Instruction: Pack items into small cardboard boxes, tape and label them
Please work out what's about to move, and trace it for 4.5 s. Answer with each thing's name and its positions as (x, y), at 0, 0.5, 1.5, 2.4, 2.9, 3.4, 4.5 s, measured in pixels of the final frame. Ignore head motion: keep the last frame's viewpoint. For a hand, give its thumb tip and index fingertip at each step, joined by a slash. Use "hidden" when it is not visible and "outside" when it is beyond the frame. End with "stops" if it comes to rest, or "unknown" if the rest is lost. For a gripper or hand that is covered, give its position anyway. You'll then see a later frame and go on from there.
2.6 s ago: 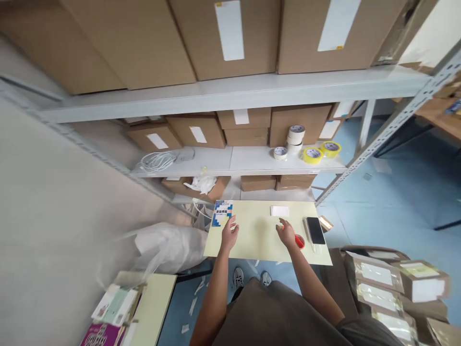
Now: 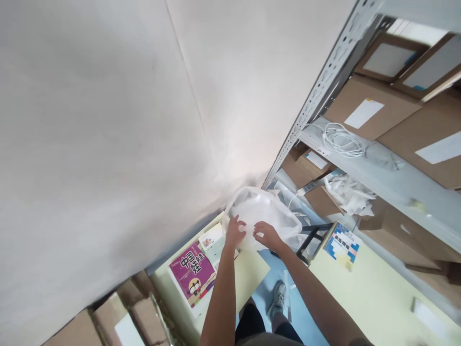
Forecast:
white foam wrapping sheet: (249, 231) (279, 235) outside (382, 302) (360, 295) (417, 333) (397, 305)
left hand: (244, 232)/(245, 224) (254, 233)/(254, 228) outside/(407, 344) (376, 271)/(373, 266) (355, 305)/(355, 292) (404, 303)/(392, 298) (371, 281)/(359, 269)
right hand: (255, 233)/(253, 235) (317, 240)/(310, 232) outside outside/(405, 345) (378, 343)/(374, 313) (385, 320)/(383, 304) outside

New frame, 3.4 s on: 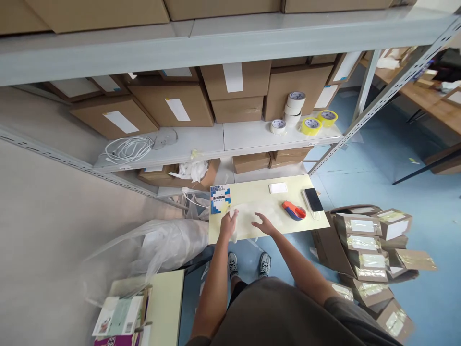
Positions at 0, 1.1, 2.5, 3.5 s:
white foam wrapping sheet: (254, 217) (243, 212) (249, 209) (254, 220)
left hand: (237, 211)/(238, 213) (223, 216)/(219, 214) (222, 210)/(223, 210) (232, 237)/(233, 223)
right hand: (254, 223)/(255, 213) (269, 209)/(273, 211) (277, 203)/(276, 205) (283, 223)/(278, 223)

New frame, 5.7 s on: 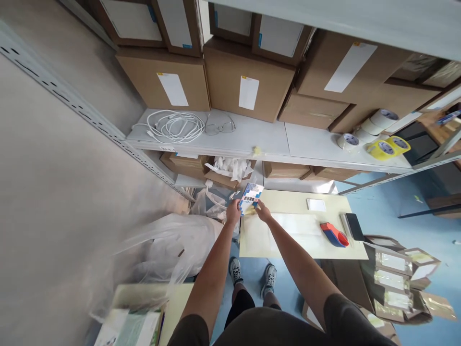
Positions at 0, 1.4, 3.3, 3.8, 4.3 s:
blue and white book: (250, 199) (261, 230) (277, 224) (285, 221) (300, 224)
white foam wrapping sheet: (282, 234) (282, 234) (291, 228) stops
left hand: (239, 207)/(242, 201) (251, 238)/(251, 236) (269, 235)/(264, 228) (284, 237)/(282, 232) (307, 236)/(305, 228)
right hand: (254, 207)/(256, 199) (263, 240)/(263, 233) (281, 240)/(284, 227) (284, 238)/(281, 234) (303, 237)/(298, 237)

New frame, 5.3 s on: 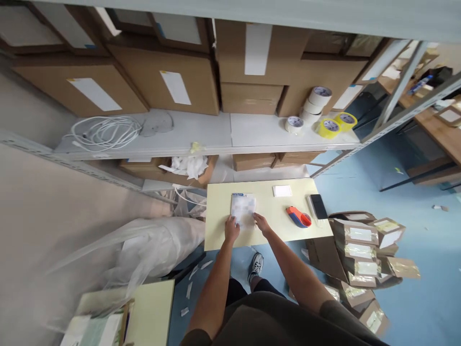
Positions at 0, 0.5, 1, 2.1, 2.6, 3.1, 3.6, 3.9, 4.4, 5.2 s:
blue and white book: (243, 209) (219, 198) (214, 202) (222, 208) (222, 208) (222, 208) (222, 208) (222, 208) hidden hidden
white foam wrapping sheet: (243, 211) (218, 201) (214, 204) (222, 208) (222, 208) (222, 208) (222, 208) (222, 208) hidden hidden
small cardboard box with white labels: hidden hidden hidden outside outside outside hidden outside (196, 301) (226, 232)
left hand: (236, 225)/(237, 218) (212, 214)/(211, 207) (198, 231)/(194, 219) outside outside unknown
right hand: (251, 214)/(250, 213) (221, 204)/(224, 200) (219, 216)/(220, 205) outside outside outside outside outside (244, 248)/(233, 231) (258, 233)/(254, 219)

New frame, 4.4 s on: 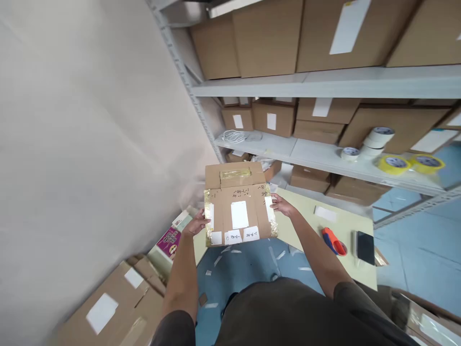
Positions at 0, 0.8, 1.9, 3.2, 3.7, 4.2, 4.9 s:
small cardboard box with white labels: (238, 206) (263, 194) (295, 206) (287, 204) stops
left hand: (211, 222)/(210, 207) (261, 195)/(264, 188) (285, 169)/(284, 170) (265, 188)/(266, 189) (260, 194)/(259, 198) (264, 195)/(263, 186) (265, 201)/(268, 199)
right hand: (270, 208)/(267, 198) (284, 219)/(286, 211) (316, 232)/(315, 227) (312, 219)/(313, 214) unknown

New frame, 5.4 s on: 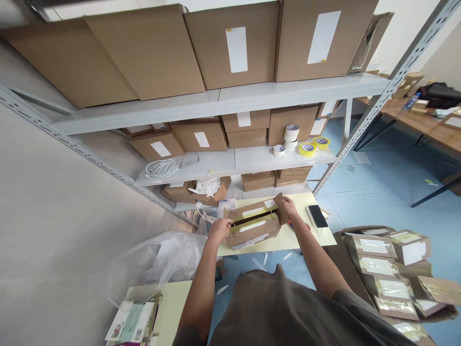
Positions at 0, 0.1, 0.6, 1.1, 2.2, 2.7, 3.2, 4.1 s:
left hand: (231, 225)/(233, 225) (231, 225)/(233, 227) (239, 239)/(236, 215) (237, 213)/(238, 205) (234, 226)/(229, 219) (237, 222)/(235, 215) stops
right hand: (281, 201)/(279, 201) (281, 201)/(279, 202) (278, 199)/(277, 200) (268, 209)/(267, 203) (274, 201)/(272, 195) (274, 210)/(276, 206) (278, 218)/(280, 220) unknown

